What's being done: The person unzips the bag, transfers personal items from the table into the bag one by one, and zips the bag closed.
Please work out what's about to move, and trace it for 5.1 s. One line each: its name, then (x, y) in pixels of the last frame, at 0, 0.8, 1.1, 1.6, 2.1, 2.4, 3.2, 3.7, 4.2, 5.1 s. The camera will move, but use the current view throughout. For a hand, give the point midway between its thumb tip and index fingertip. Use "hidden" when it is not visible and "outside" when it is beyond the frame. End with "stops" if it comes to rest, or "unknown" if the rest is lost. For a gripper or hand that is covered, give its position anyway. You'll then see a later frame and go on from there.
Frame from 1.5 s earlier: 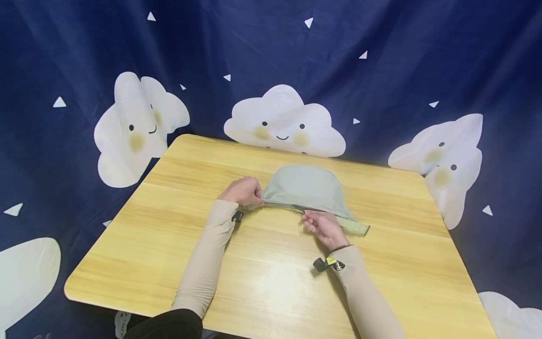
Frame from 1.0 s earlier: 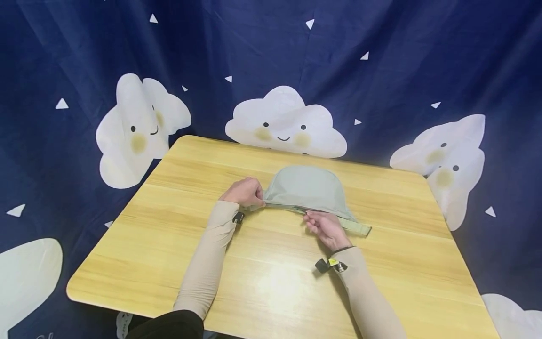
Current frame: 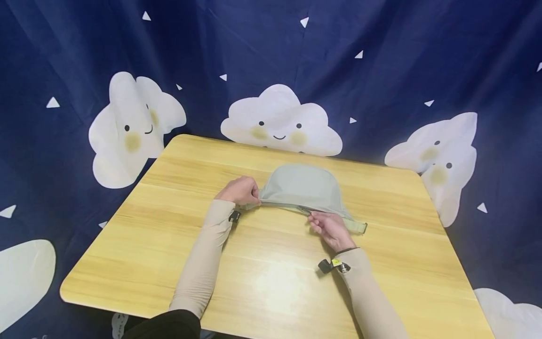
right hand: (310, 216) (312, 217) (312, 217) (314, 217) (316, 218) (317, 218) (317, 218) (320, 218) stops

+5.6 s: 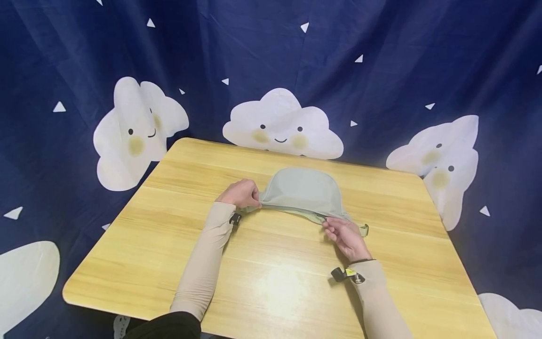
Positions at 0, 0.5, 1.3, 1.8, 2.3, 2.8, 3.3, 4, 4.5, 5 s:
right hand: (326, 221) (326, 222) (329, 222) (330, 222) (330, 222) (334, 222) (336, 222) (341, 223) (349, 224) (352, 225)

